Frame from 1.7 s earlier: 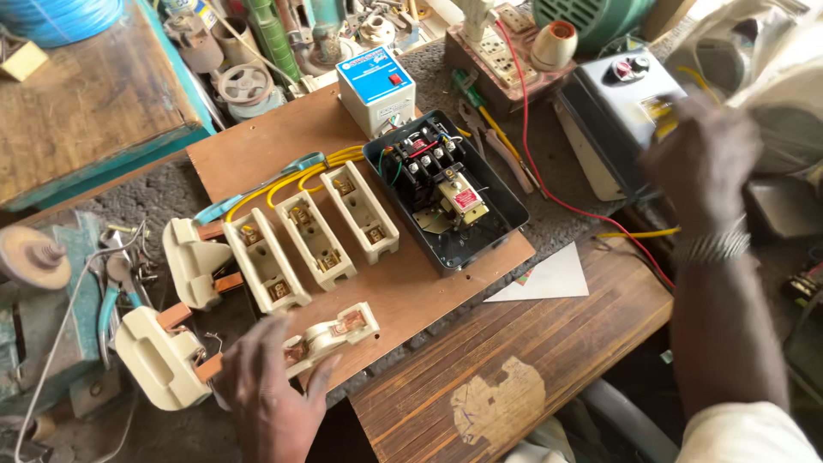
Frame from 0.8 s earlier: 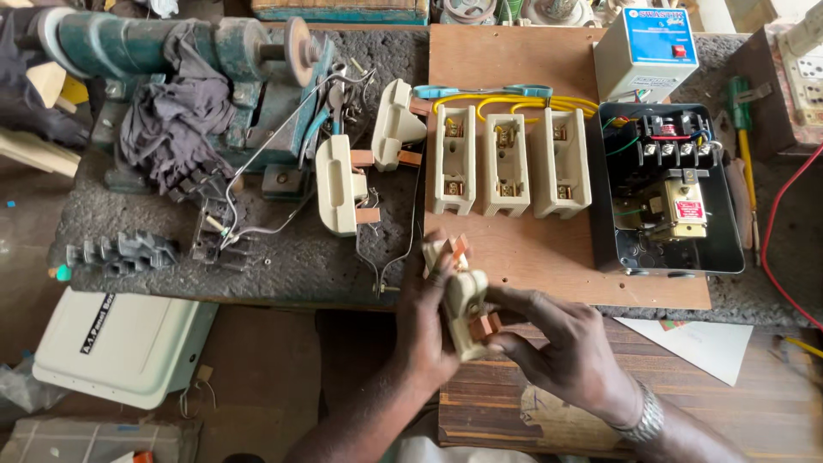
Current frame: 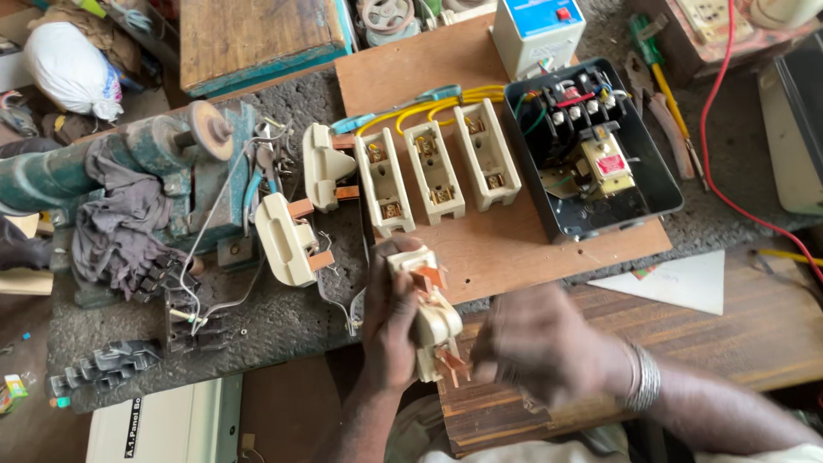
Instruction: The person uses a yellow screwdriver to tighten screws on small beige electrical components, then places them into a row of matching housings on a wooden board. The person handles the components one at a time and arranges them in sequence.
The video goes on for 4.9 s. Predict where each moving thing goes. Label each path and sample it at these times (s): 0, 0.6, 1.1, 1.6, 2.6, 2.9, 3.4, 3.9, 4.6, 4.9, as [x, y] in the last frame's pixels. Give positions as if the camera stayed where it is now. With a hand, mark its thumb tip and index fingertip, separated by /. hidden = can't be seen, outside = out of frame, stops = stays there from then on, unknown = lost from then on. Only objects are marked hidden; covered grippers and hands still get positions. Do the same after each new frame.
beige ceramic fuse carrier: [431, 318] [440, 313] [449, 301] [437, 256] [493, 182] [483, 114] [469, 138] [489, 139] stops
left hand: [407, 285]/[414, 253] [418, 277]/[417, 243] [419, 254]/[427, 230] [413, 225]/[414, 206] [367, 410]/[357, 263] outside/[200, 424] unknown
right hand: [483, 358]/[487, 354] [489, 347]/[486, 337] [490, 319]/[503, 323] [486, 281]/[481, 272] [506, 211]/[514, 118] [495, 125]/[483, 69] [464, 179]/[477, 87] [556, 92]/[519, 42] [483, 298]/[458, 281] [490, 302]/[466, 281]

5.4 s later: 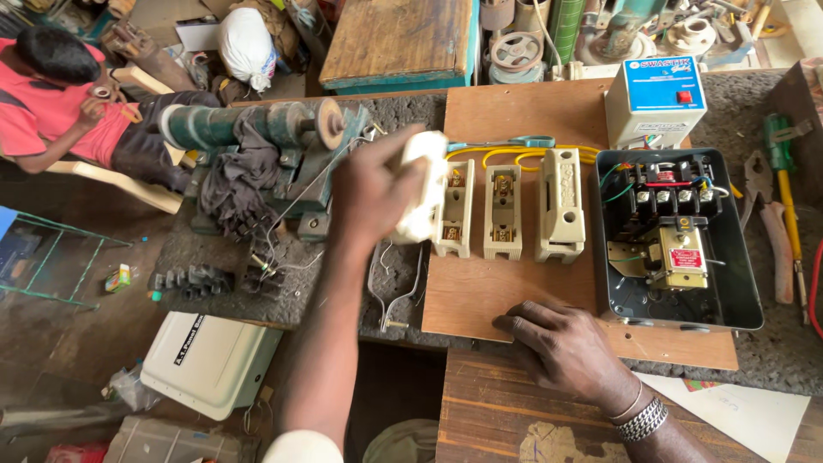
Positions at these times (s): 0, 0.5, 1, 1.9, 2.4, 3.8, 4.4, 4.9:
beige ceramic fuse carrier: [420, 186] [454, 194] [454, 191] [492, 185] [513, 199] [512, 199] [508, 204] [504, 209]
left hand: [417, 164]/[409, 130] [453, 172]/[450, 141] [457, 164]/[453, 132] [498, 163]/[494, 128] [518, 168]/[511, 145] [509, 161]/[503, 165] [529, 173]/[518, 166] [546, 142]/[513, 170]

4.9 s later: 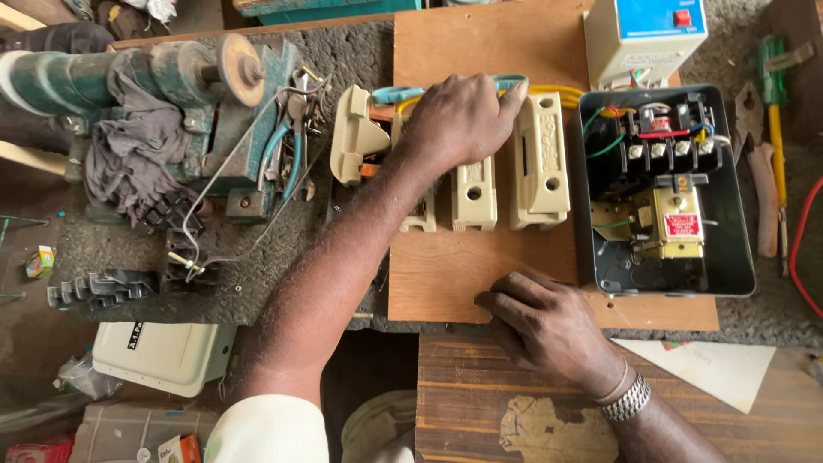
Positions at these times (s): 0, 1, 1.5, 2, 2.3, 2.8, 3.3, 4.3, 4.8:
beige ceramic fuse carrier: [355, 135] [355, 135] [355, 135] [365, 131] [363, 136] [281, 147] [405, 146] [412, 165] [407, 174]
left hand: [521, 84]/[481, 120] [402, 58]/[404, 46] [234, 165]/[237, 140] [370, 123]/[346, 126] [374, 115]/[329, 110] [248, 120]/[247, 78] [418, 127]/[412, 81] [435, 104]/[424, 114] [427, 93]/[415, 111]
right hand: [498, 322]/[484, 300] [591, 296]/[577, 275] [415, 118]/[418, 57] [458, 308]/[442, 296] [473, 303]/[463, 288] [474, 310]/[465, 294] [483, 307]/[472, 292] [485, 313]/[472, 289] [484, 314]/[471, 288]

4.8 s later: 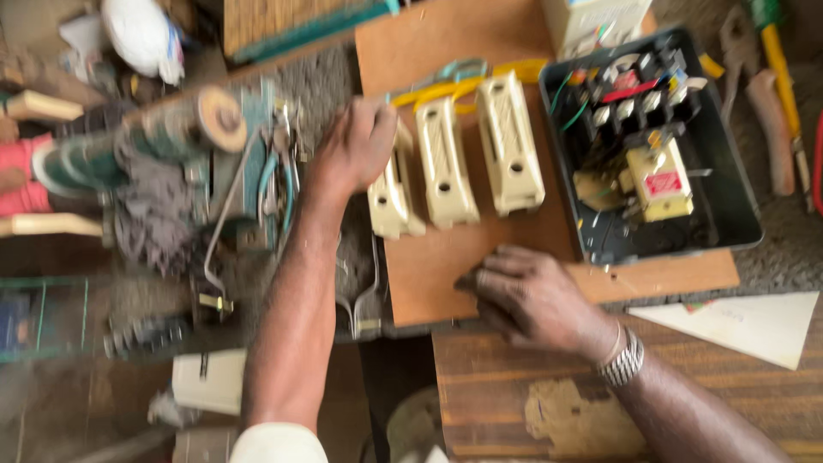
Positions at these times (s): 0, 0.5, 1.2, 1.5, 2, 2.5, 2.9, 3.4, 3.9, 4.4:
left hand: [387, 103]/[384, 121] [385, 115]/[398, 95] [380, 229]/[372, 186] [254, 81]/[237, 34] [407, 100]/[405, 89] [409, 116]/[407, 108] [399, 143]/[387, 102] [369, 138]/[388, 110] [358, 137]/[376, 112] [360, 137]/[374, 109]

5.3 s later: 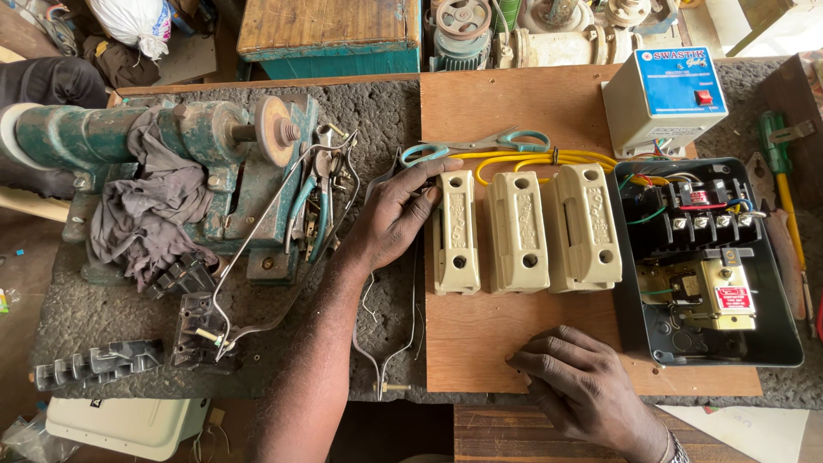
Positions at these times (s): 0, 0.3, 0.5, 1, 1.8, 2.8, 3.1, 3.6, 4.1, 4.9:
left hand: [440, 188]/[457, 161] [439, 189]/[456, 161] [435, 189]/[455, 159] [439, 188]/[457, 162] [438, 186]/[454, 159] [419, 148]/[476, 160] [417, 151]/[456, 178] [448, 177]/[456, 169] [437, 170]/[452, 166] [445, 185]/[456, 169]
right hand: [532, 381]/[518, 359] [531, 380]/[517, 358] [531, 380]/[518, 359] [531, 383]/[517, 359] [538, 352]/[537, 310] [536, 344]/[555, 313] [467, 368]/[482, 306] [458, 369]/[461, 329] [464, 370]/[468, 345] [581, 182]/[582, 164]

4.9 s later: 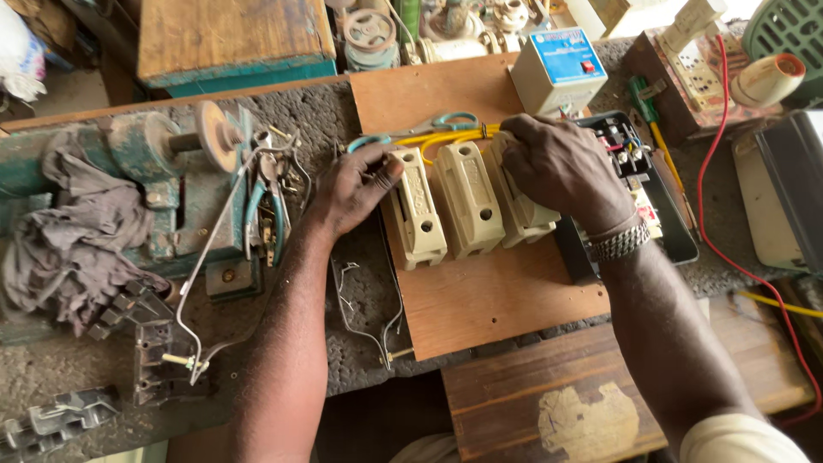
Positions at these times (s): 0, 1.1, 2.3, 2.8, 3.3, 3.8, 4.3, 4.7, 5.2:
left hand: [398, 163]/[402, 153] [403, 162]/[404, 154] [401, 161]/[401, 151] [403, 172]/[409, 144] [413, 181]/[414, 134] [422, 180]/[412, 138] [411, 177]/[415, 132] [406, 171]/[407, 139] [447, 264]/[443, 146]
right hand: [513, 142]/[510, 130] [514, 177]/[515, 123] [517, 159]/[514, 113] [489, 170]/[497, 112] [453, 183]/[456, 137] [452, 167]/[452, 135] [459, 119]/[478, 112] [435, 132]/[427, 116] [454, 180]/[449, 139]

